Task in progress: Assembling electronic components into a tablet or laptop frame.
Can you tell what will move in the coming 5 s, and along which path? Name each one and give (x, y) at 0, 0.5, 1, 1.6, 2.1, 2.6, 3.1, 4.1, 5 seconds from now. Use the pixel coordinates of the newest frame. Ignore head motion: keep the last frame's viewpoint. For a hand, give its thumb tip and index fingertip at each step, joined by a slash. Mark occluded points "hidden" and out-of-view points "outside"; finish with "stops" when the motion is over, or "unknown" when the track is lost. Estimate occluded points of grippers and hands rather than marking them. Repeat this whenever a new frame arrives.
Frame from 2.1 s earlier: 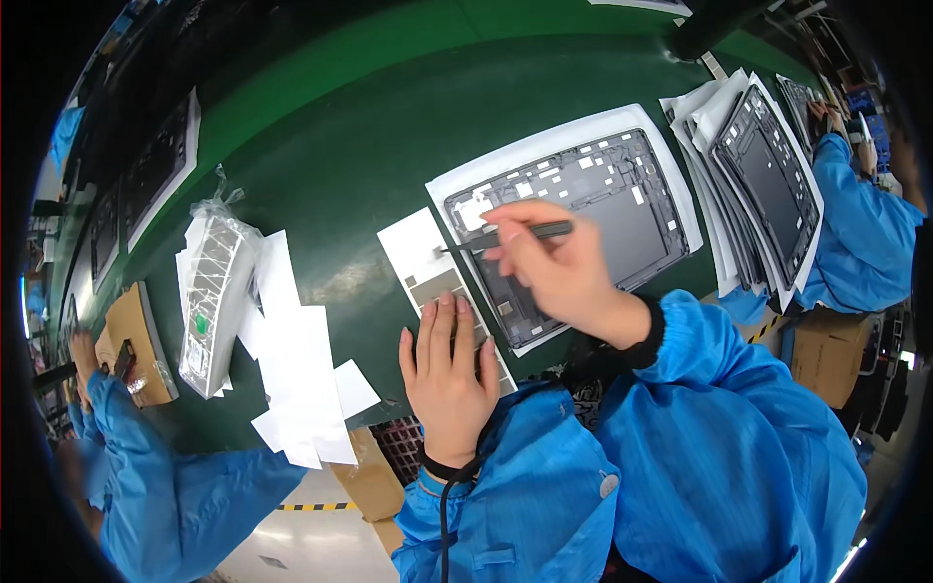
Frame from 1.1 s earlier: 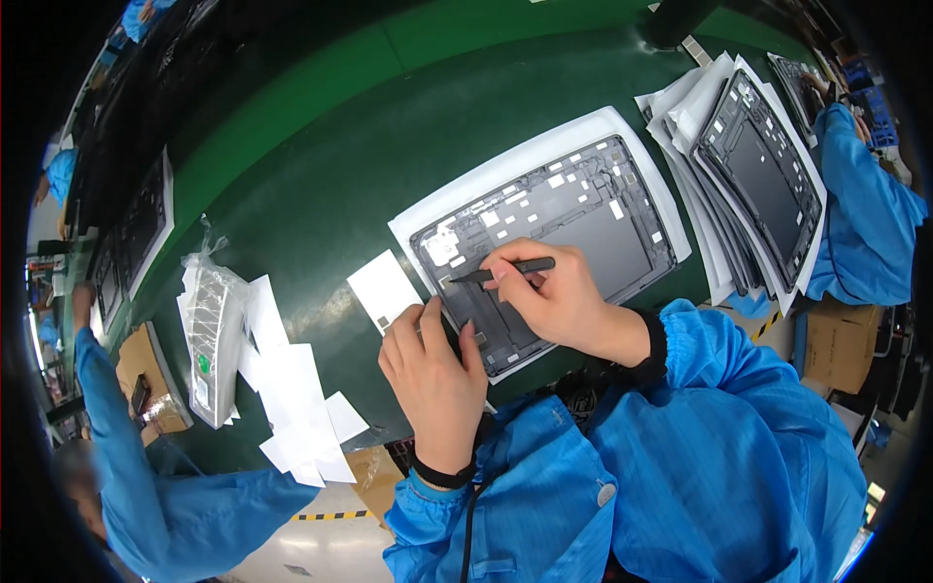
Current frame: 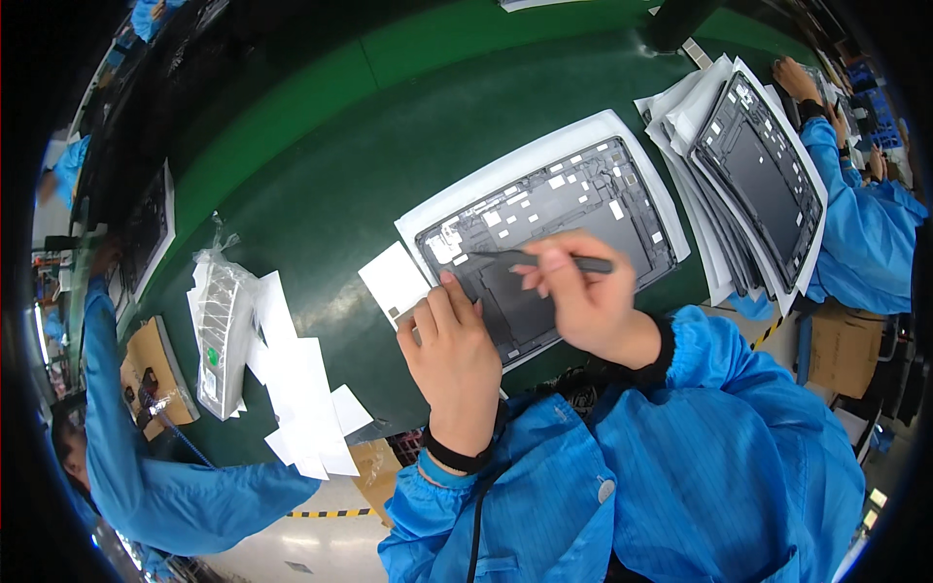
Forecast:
black tweezers: (539, 261) (433, 273) (440, 272) (670, 223) (608, 282) (630, 283) (627, 282) (629, 280) (619, 214)
gray tablet frame on white sheet: (547, 245) (547, 245) (547, 245) (547, 245) (547, 245) (547, 245) (547, 245) (547, 245) (560, 288)
white strip of gray adhesive pads: (411, 309) (426, 317) (402, 326) (363, 339) stops
left hand: (472, 306)/(446, 272) (462, 361)/(440, 321) unknown
right hand: (541, 252)/(524, 250) (429, 275)/(426, 279) (433, 269)/(424, 271) (681, 214)/(661, 203) (614, 276)/(594, 273) (629, 276)/(623, 274) (624, 282)/(621, 277) (626, 279)/(623, 271) (610, 242)/(608, 225)

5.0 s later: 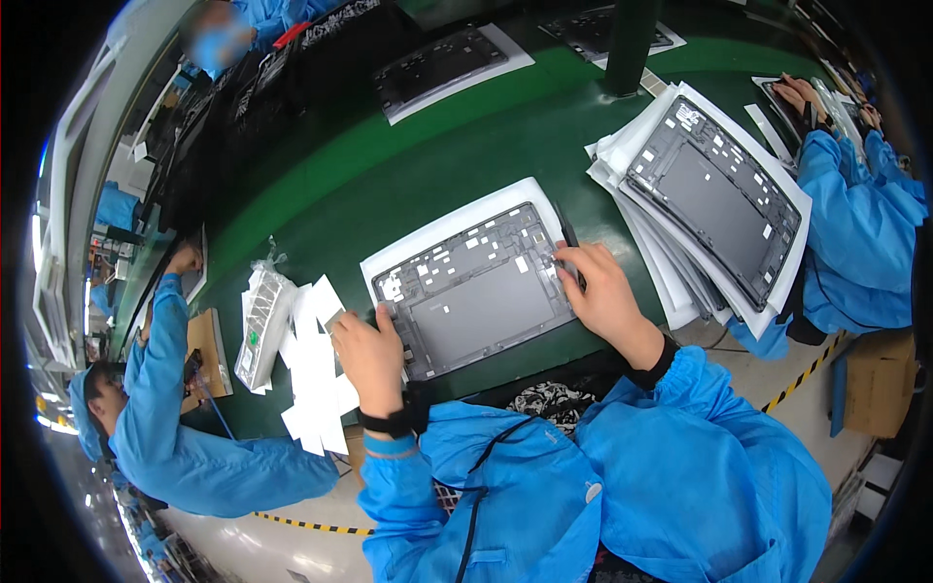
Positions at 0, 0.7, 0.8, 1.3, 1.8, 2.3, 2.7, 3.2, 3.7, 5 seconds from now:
black tweezers: (571, 248) (571, 252) (570, 253) (566, 253) (576, 245) (592, 248) (487, 293) (428, 325) (429, 325) (436, 278)
gray tablet frame on white sheet: (471, 291) (277, 168) (270, 180) (183, 287) (183, 287) (183, 287) (183, 287) (183, 287) (183, 287) hidden
gray tablet frame on white sheet: (442, 69) (442, 69) (442, 69) (414, 72) (392, 94) (476, 277) stops
white strip of gray adhesive pads: (335, 321) (335, 321) (335, 321) (335, 321) (335, 321) (335, 321) (376, 356) (385, 354) (391, 355) (376, 337)
left hand: (371, 307)/(351, 307) (214, 192)/(216, 192) (212, 209)/(211, 214) (361, 114)/(354, 124) (310, 135)/(313, 135) (402, 346)/(382, 327) (424, 381)/(396, 353) (437, 387)/(419, 355) (441, 388)/(428, 358) (421, 342)/(401, 318)
right hand: (566, 273)/(561, 257) (564, 282)/(562, 272) (566, 281)/(562, 273) (561, 285)/(558, 275) (568, 276)/(568, 263) (585, 279)/(580, 259) (499, 288)/(473, 277) (415, 324)/(420, 326) (416, 325)/(425, 328) (422, 275)/(422, 280)

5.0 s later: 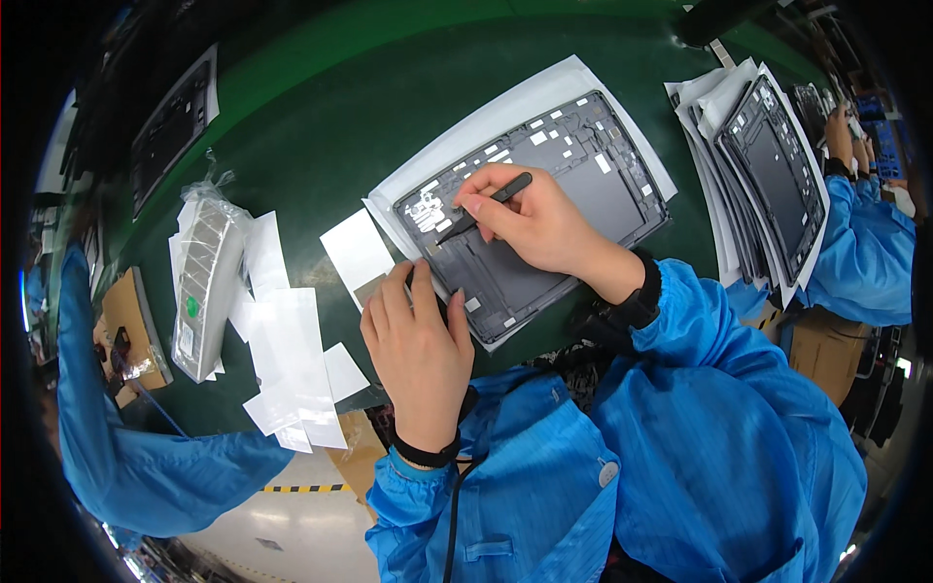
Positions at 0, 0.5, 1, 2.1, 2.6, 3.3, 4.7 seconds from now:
black tweezers: (484, 207) (541, 174) (438, 260) (523, 286) (525, 288) (560, 207) (698, 179)
white strip of gray adhesive pads: (379, 289) (379, 289) (399, 307) (393, 299) stops
left hand: (449, 295)/(422, 262) (452, 295)/(422, 248) (451, 345)/(419, 308) (447, 349)/(437, 330) (479, 350)/(460, 320) (428, 374)/(398, 340) (495, 347)/(483, 317)
right hand: (466, 202)/(458, 208) (539, 150)/(520, 161) (430, 268)/(431, 265) (513, 282)/(499, 278) (514, 287)/(503, 285) (583, 162)/(542, 198) (700, 173)/(717, 138)

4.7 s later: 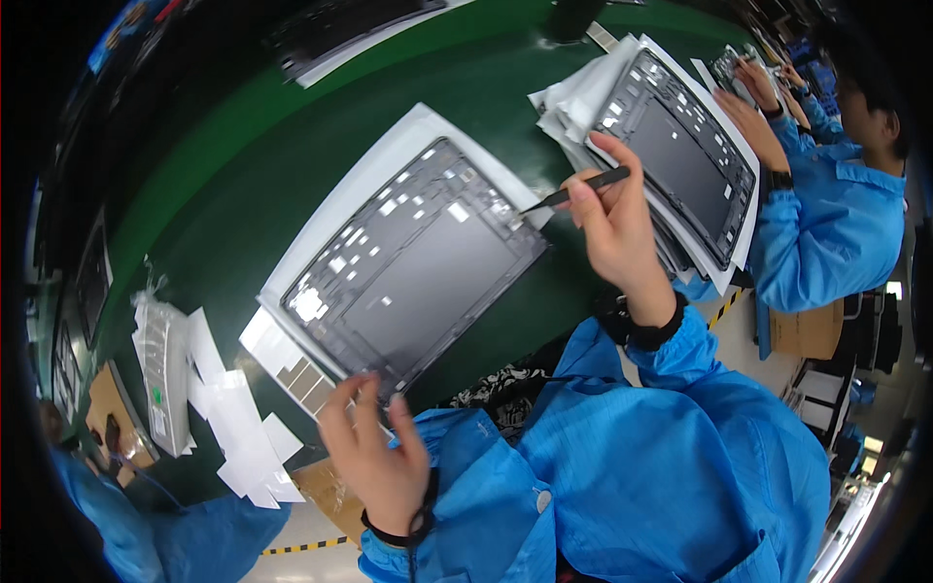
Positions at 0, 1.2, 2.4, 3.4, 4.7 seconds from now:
black tweezers: (574, 191) (553, 197) (529, 208) (527, 249) (630, 268)
gray tablet frame on white sheet: (413, 267) (413, 267) (420, 273) (163, 193) (73, 346)
gray tablet frame on white sheet: (357, 32) (357, 32) (357, 32) (357, 32) (422, 249)
left hand: (391, 404)/(371, 379) (529, 272)/(503, 227) (316, 347)/(297, 363) (106, 223)/(103, 227) (313, 314)/(287, 294)
right hand: (574, 185)/(591, 139) (549, 196)/(556, 184) (525, 210)/(541, 194) (529, 248)/(542, 247) (634, 260)/(609, 242)

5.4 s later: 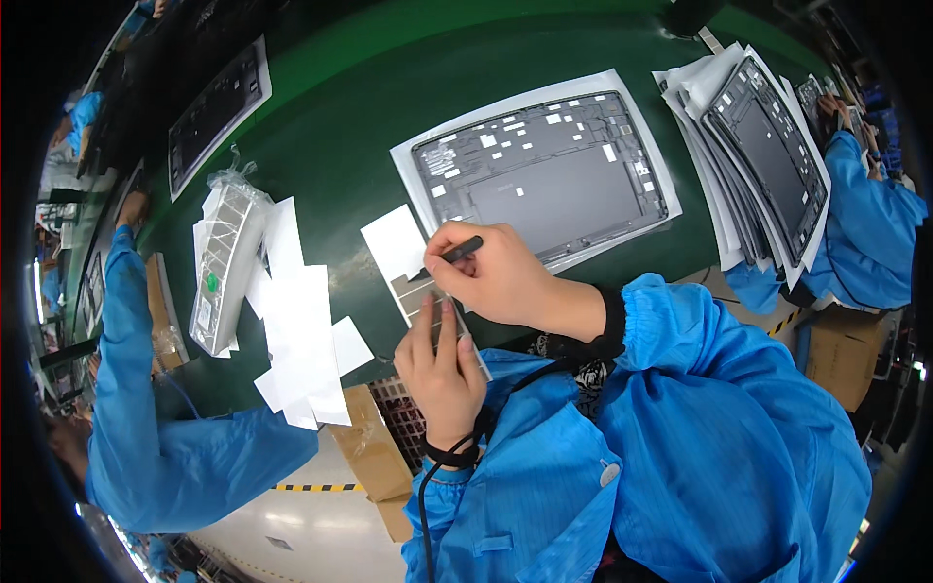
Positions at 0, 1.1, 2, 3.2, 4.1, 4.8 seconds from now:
black tweezers: (446, 258) (514, 237) (536, 241) (479, 194) (484, 176) (439, 250)
white strip of gray adhesive pads: (418, 289) (411, 283) (404, 267) (421, 283) (406, 265) (412, 277)
left hand: (462, 337)/(447, 306) (451, 324)/(435, 298) (489, 291)/(456, 254) (452, 319)/(443, 290) (449, 236)/(435, 198) (441, 334)/(431, 297)
right hand: (430, 265)/(432, 264) (499, 233)/(492, 228) (519, 230)/(514, 229) (463, 191)/(450, 183) (474, 172)/(464, 172) (431, 260)/(430, 261)

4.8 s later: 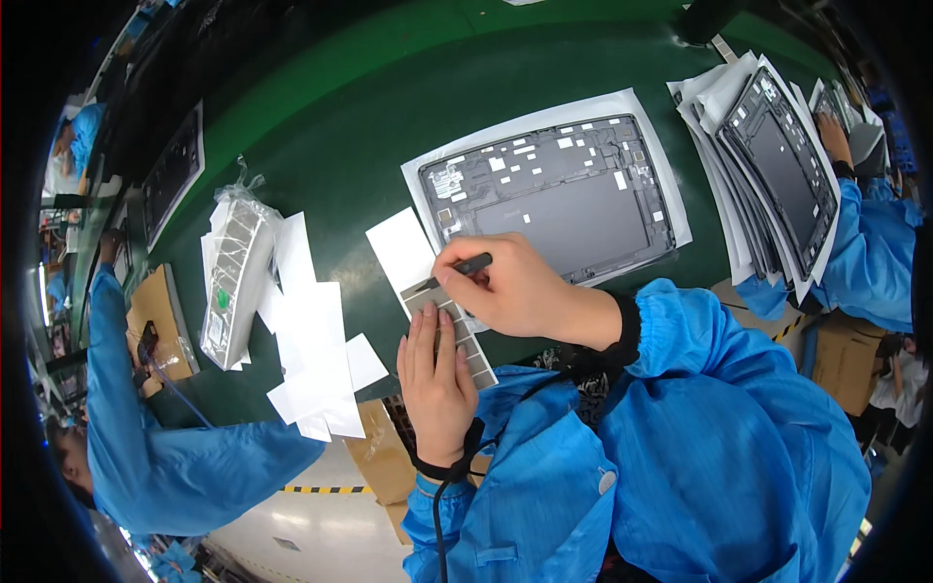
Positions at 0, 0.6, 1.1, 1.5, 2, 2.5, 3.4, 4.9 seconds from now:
black tweezers: (455, 271) (476, 258) (550, 229) (697, 214) (693, 219) (702, 222) (665, 178) (683, 197)
gray tablet frame on white sheet: (547, 207) (547, 207) (547, 207) (547, 207) (547, 207) (547, 207) (564, 202) (246, 88)
gray tablet frame on white sheet: hidden hidden hidden outside outside outside outside (433, 10)
white strip of gray adhesive pads: (427, 296) (421, 298) (425, 290) (513, 258) stops
left hand: (456, 351)/(446, 315) (454, 353)/(444, 317) (444, 352)/(437, 313) (611, 282)/(609, 258) (631, 256)/(625, 232) (652, 264)/(643, 221) (409, 195)/(395, 203) (317, 33)/(333, 47)
right hand: (447, 282)/(446, 282) (463, 257)/(461, 259) (539, 224)/(516, 202) (697, 208)/(700, 187) (686, 216)/(693, 200) (691, 220)/(689, 213) (662, 212)/(662, 194) (677, 223)/(682, 204)

